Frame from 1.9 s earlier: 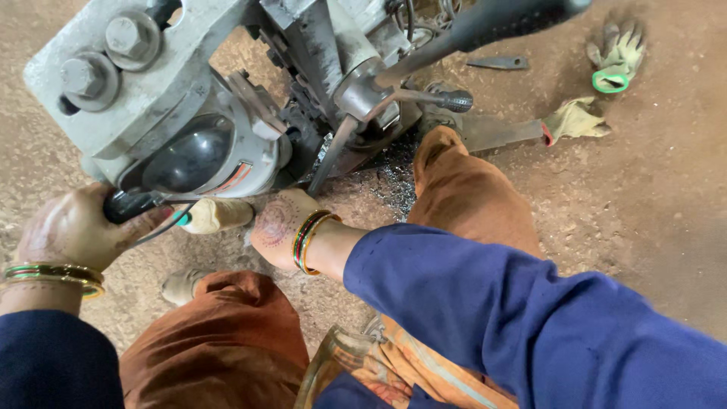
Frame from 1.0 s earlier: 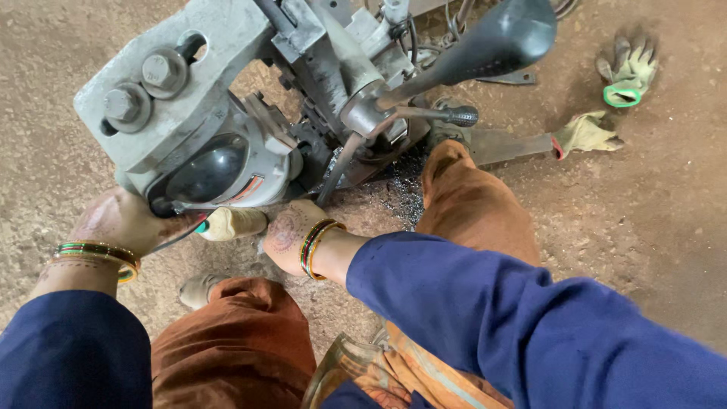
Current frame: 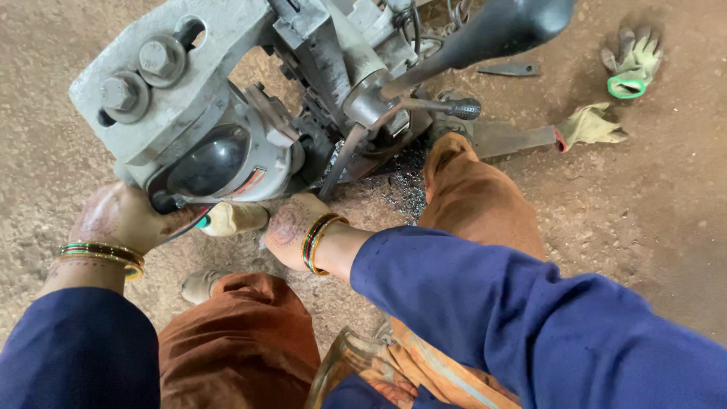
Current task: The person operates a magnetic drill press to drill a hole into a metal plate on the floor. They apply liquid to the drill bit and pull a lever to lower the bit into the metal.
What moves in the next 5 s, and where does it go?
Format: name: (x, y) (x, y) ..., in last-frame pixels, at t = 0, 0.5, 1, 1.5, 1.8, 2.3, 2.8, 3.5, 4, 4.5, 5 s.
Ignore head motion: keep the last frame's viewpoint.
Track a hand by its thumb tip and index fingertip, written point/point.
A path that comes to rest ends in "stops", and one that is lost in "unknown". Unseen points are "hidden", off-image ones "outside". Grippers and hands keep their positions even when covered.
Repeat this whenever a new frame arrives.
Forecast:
left hand: (197, 218)/(163, 197) (196, 218)/(161, 198) (203, 213)/(165, 199) (199, 216)/(163, 197) (201, 214)/(166, 190) (199, 215)/(166, 189) (201, 218)/(162, 199) (200, 216)/(152, 206) (202, 215)/(152, 208) (199, 216)/(159, 193) (200, 220)/(162, 204)

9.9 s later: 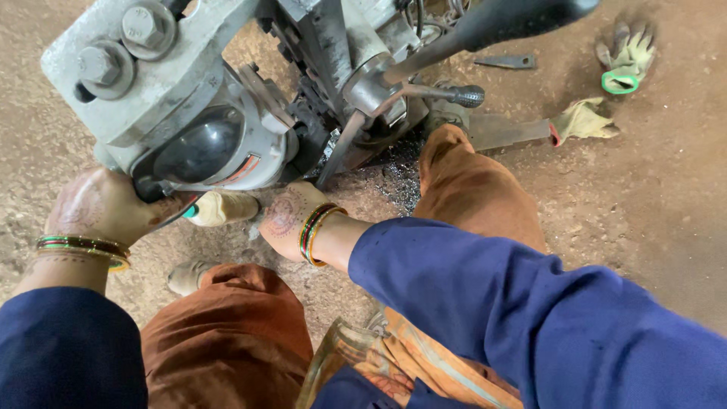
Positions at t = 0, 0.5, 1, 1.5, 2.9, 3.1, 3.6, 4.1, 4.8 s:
left hand: (194, 208)/(143, 201) (197, 204)/(139, 199) (195, 208)/(149, 187) (199, 203)/(142, 202) (197, 207)/(145, 202) (197, 209)/(143, 212) (196, 207)/(143, 201) (197, 208)/(143, 206) (198, 207)/(148, 202)

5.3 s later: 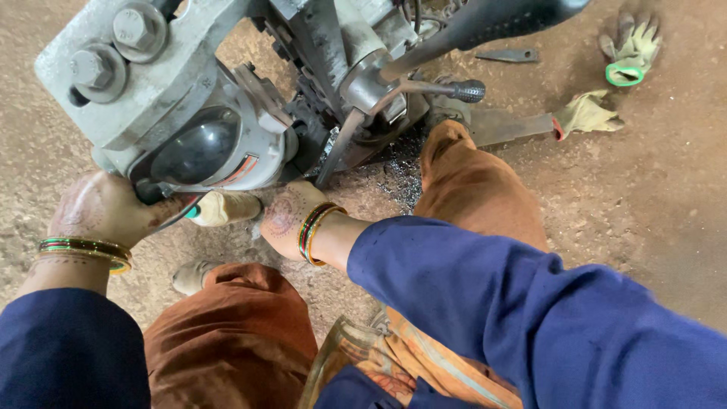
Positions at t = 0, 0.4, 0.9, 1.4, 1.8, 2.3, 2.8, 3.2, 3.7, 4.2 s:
left hand: (190, 209)/(146, 193) (191, 206)/(135, 204) (190, 206)/(135, 202) (186, 210)/(133, 207) (190, 209)/(135, 204) (191, 208)/(135, 199) (193, 210)/(139, 205) stops

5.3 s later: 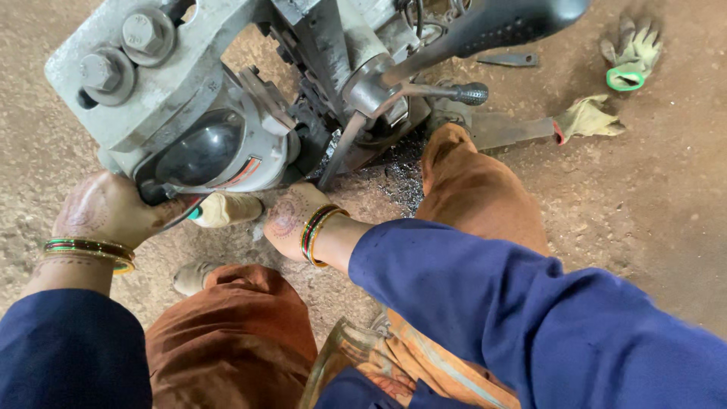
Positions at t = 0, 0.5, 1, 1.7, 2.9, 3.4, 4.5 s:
three-spoke drill feed lever with black grips: (370, 90) (370, 92) (365, 91) (376, 95) (311, 132) (329, 101) (319, 105)
left hand: (196, 210)/(143, 204) (196, 209)/(145, 205) (195, 210)/(144, 201) (184, 197)/(158, 172) (188, 215)/(174, 185) (182, 206)/(170, 182) (185, 207)/(171, 186)
right hand: (282, 231)/(290, 232) (279, 229)/(285, 228) (281, 231)/(288, 231) (282, 239)/(293, 235) (304, 249)/(315, 230) (296, 238)/(312, 227) (291, 241)/(308, 231)

